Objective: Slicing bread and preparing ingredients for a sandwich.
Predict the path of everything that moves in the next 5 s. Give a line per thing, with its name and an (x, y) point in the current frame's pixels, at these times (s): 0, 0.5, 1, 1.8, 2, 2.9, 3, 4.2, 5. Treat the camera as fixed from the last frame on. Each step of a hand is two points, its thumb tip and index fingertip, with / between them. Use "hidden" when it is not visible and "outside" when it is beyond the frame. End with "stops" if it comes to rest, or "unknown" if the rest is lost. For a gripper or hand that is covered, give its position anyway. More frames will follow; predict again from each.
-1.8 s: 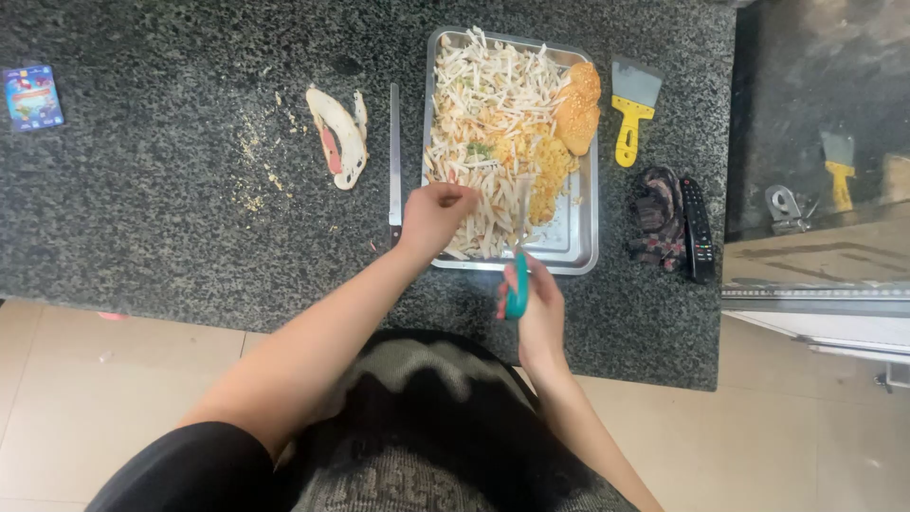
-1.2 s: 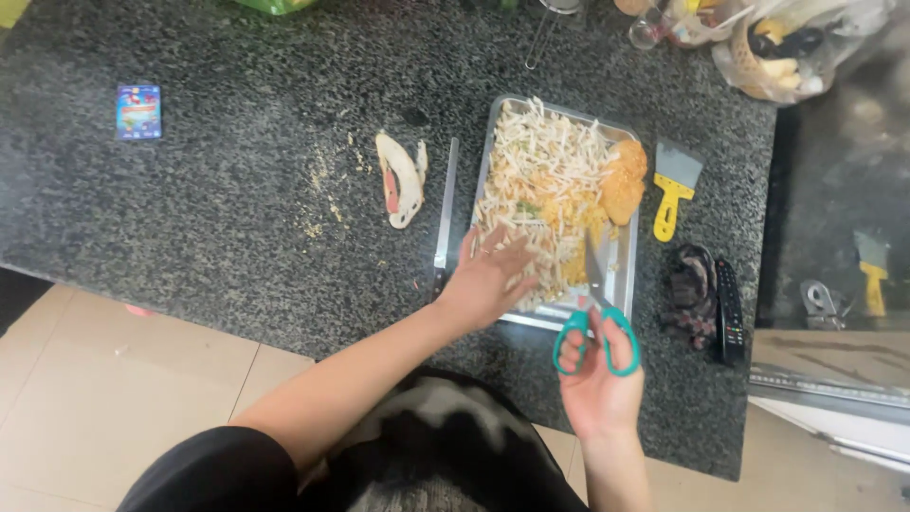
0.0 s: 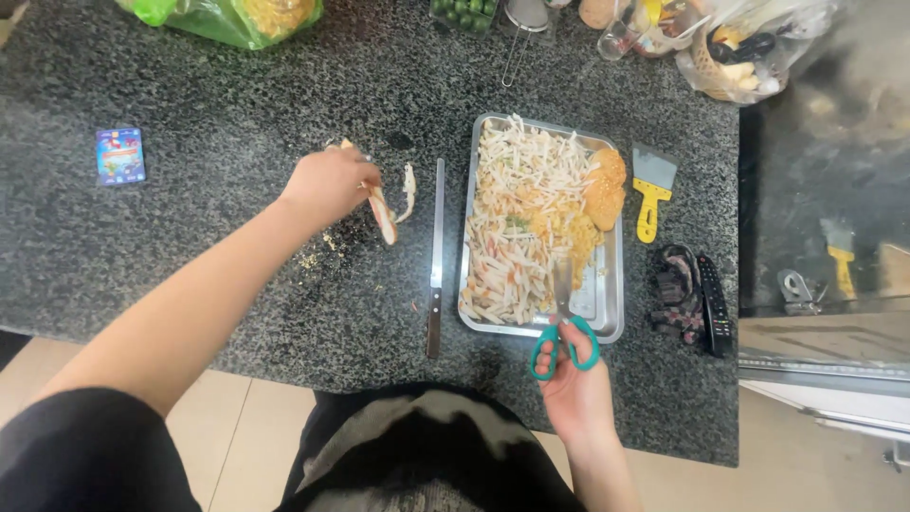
teal-handled scissors: (563, 319) (518, 329) (528, 345) (539, 353) (541, 353) (509, 305) (516, 307) (572, 321) (531, 317)
large bread slice: (373, 196) (384, 210) (474, 200) (511, 250) (502, 256) (494, 262) (485, 262) (386, 247) (386, 247)
left hand: (364, 191)/(367, 185) (380, 230)/(384, 213) (450, 214)/(444, 182) (496, 257)/(489, 224) (485, 261)/(482, 230) (476, 269)/(476, 241) (465, 267)/(467, 240) (506, 281)/(504, 267) (492, 274)/(478, 258)
right hand: (567, 328)/(557, 318) (524, 338)/(508, 327) (554, 368)/(507, 343) (537, 374)/(534, 351) (543, 371)/(537, 351) (506, 314)/(502, 306) (512, 317)/(506, 307) (577, 328)/(568, 332) (535, 323)/(522, 314)

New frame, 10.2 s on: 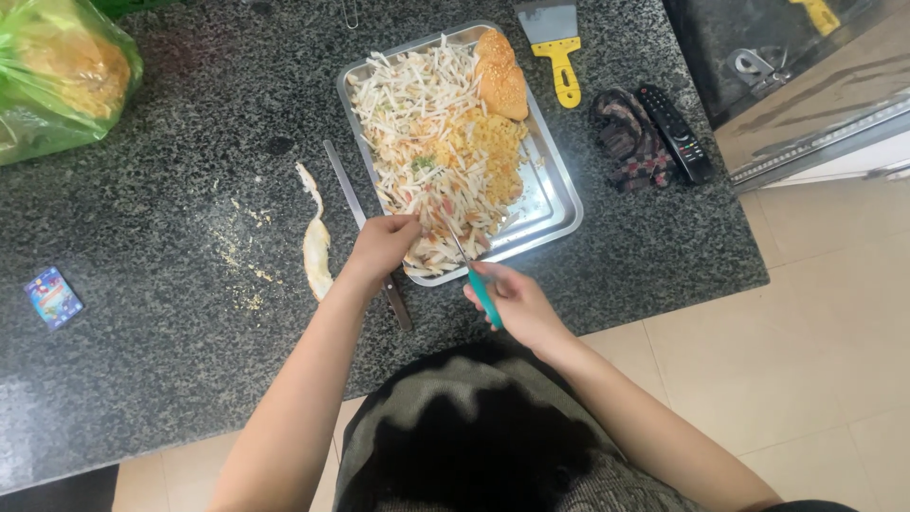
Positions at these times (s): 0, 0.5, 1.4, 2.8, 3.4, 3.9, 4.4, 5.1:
teal-handled scissors: (469, 267) (467, 272) (470, 270) (462, 272) (493, 263) (506, 257) (498, 254) (492, 252)
thin bread strip: (309, 185) (309, 185) (309, 185) (309, 185) (309, 185) (321, 182) (332, 169) (429, 233)
left hand: (425, 227)/(424, 224) (422, 231)/(420, 223) (428, 236)/(427, 228) (429, 227)/(431, 214) (413, 219)/(410, 207) (335, 205)/(326, 209) (334, 195)/(333, 193) (437, 219)/(432, 226)
right hand: (467, 290)/(470, 267) (464, 298)/(469, 268) (466, 295)/(472, 268) (463, 284)/(468, 269) (481, 281)/(489, 263) (499, 273)/(503, 261) (495, 269)/(495, 257) (483, 269)/(487, 254)

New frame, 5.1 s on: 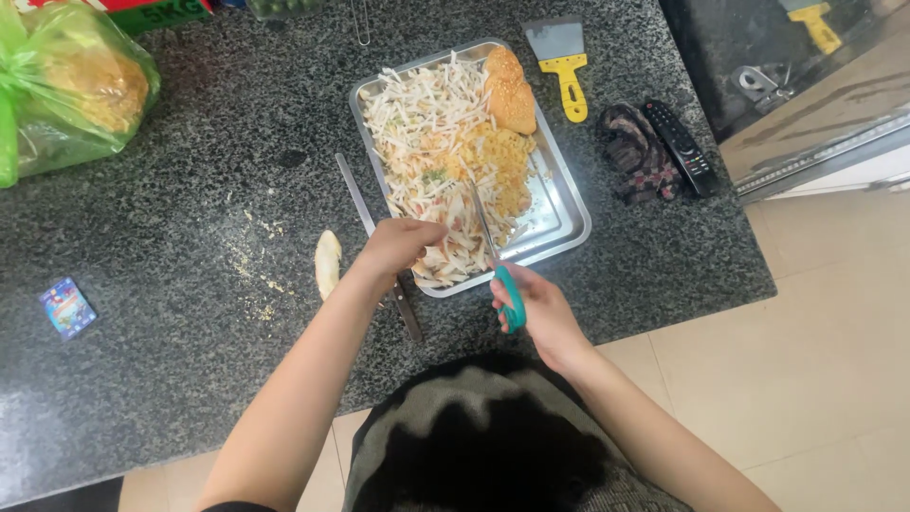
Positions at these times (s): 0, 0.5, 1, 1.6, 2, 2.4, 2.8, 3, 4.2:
teal-handled scissors: (498, 266) (494, 269) (488, 274) (499, 267) (515, 277) (519, 263) (527, 267) (528, 271) (480, 283)
large bread slice: (327, 265) (327, 265) (327, 265) (327, 265) (327, 265) (332, 302) (332, 287) (339, 282) (429, 272)
thin bread strip: (435, 247) (454, 212) (447, 220) hidden hidden hidden hidden hidden hidden
left hand: (443, 233)/(438, 239) (449, 227)/(440, 230) (446, 219)/(436, 214) (442, 214)/(433, 208) (377, 263)/(364, 241) (351, 308)/(310, 291) (352, 296)/(320, 281) (355, 294)/(323, 279) (417, 249)/(418, 242)
right hand: (488, 283)/(493, 268) (485, 284)/(494, 269) (481, 291)/(488, 274) (494, 282)/(494, 270) (517, 297)/(506, 284) (513, 287)/(519, 264) (522, 292)/(530, 271) (521, 291)/(532, 275) (486, 292)/(477, 283)

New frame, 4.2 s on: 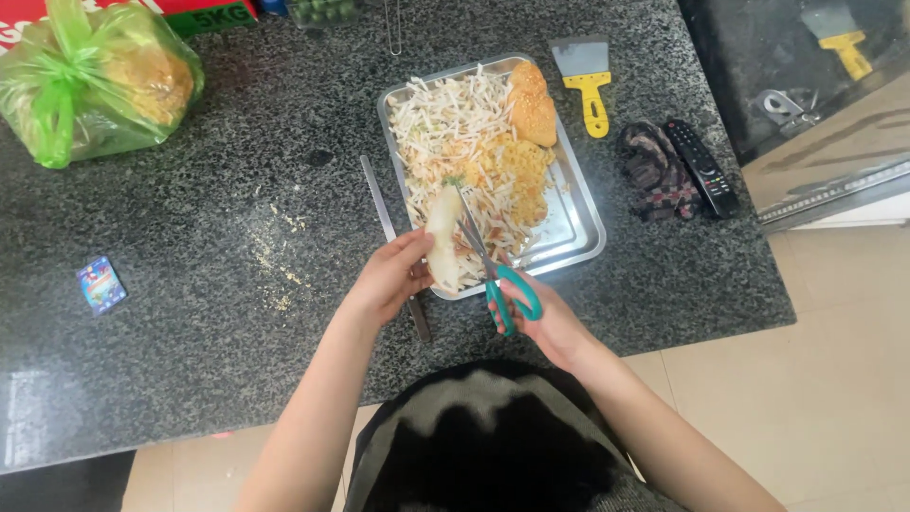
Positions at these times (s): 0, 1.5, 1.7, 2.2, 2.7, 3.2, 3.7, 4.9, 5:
right hand: (498, 278)/(491, 272) (492, 278)/(495, 265) (497, 276)/(500, 265) (494, 284)/(498, 269) stops

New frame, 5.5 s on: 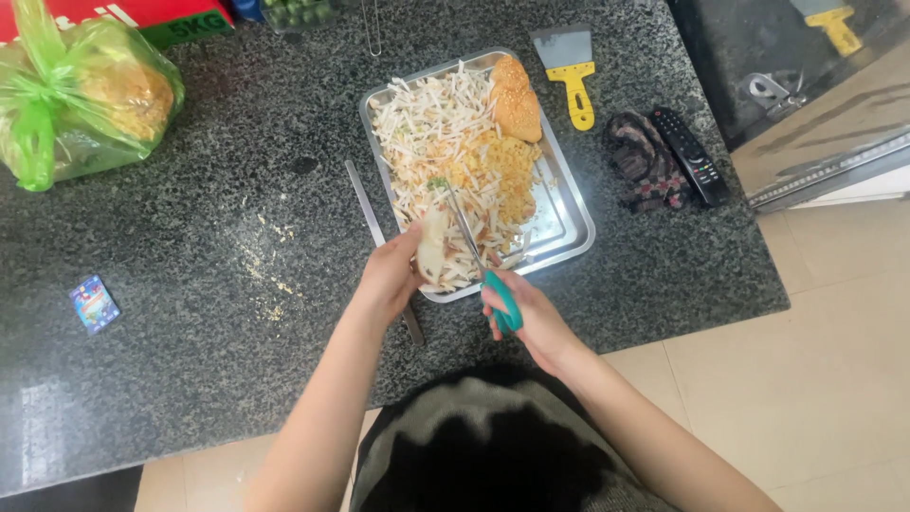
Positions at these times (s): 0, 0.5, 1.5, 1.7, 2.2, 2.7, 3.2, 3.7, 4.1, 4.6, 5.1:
teal-handled scissors: (486, 274) (482, 298) (493, 300) (493, 299) (484, 294) (494, 293) (488, 287) (494, 293) (484, 289) (485, 291) (491, 288)
large bread slice: (432, 246) (419, 281) (444, 281) (438, 278) (446, 278) (445, 268) (448, 275) (444, 264) (443, 274) (449, 277) (438, 264)
left hand: (424, 238)/(425, 229) (418, 289)/(407, 269) (442, 289)/(424, 275) (437, 286)/(420, 274) (447, 279)/(429, 265) (446, 275)/(430, 263) (449, 275)/(435, 261) (445, 272)/(431, 259) (441, 273)/(428, 260) (448, 276)/(434, 265) (435, 268)/(419, 257)
right hand: (472, 299)/(474, 278) (479, 328)/(479, 292) (493, 325)/(488, 293) (490, 322)/(485, 291) (484, 322)/(483, 290) (489, 316)/(489, 286) (492, 325)/(490, 285) (491, 319)/(492, 290) (490, 327)/(489, 290) (486, 322)/(486, 290) (491, 313)/(490, 282)

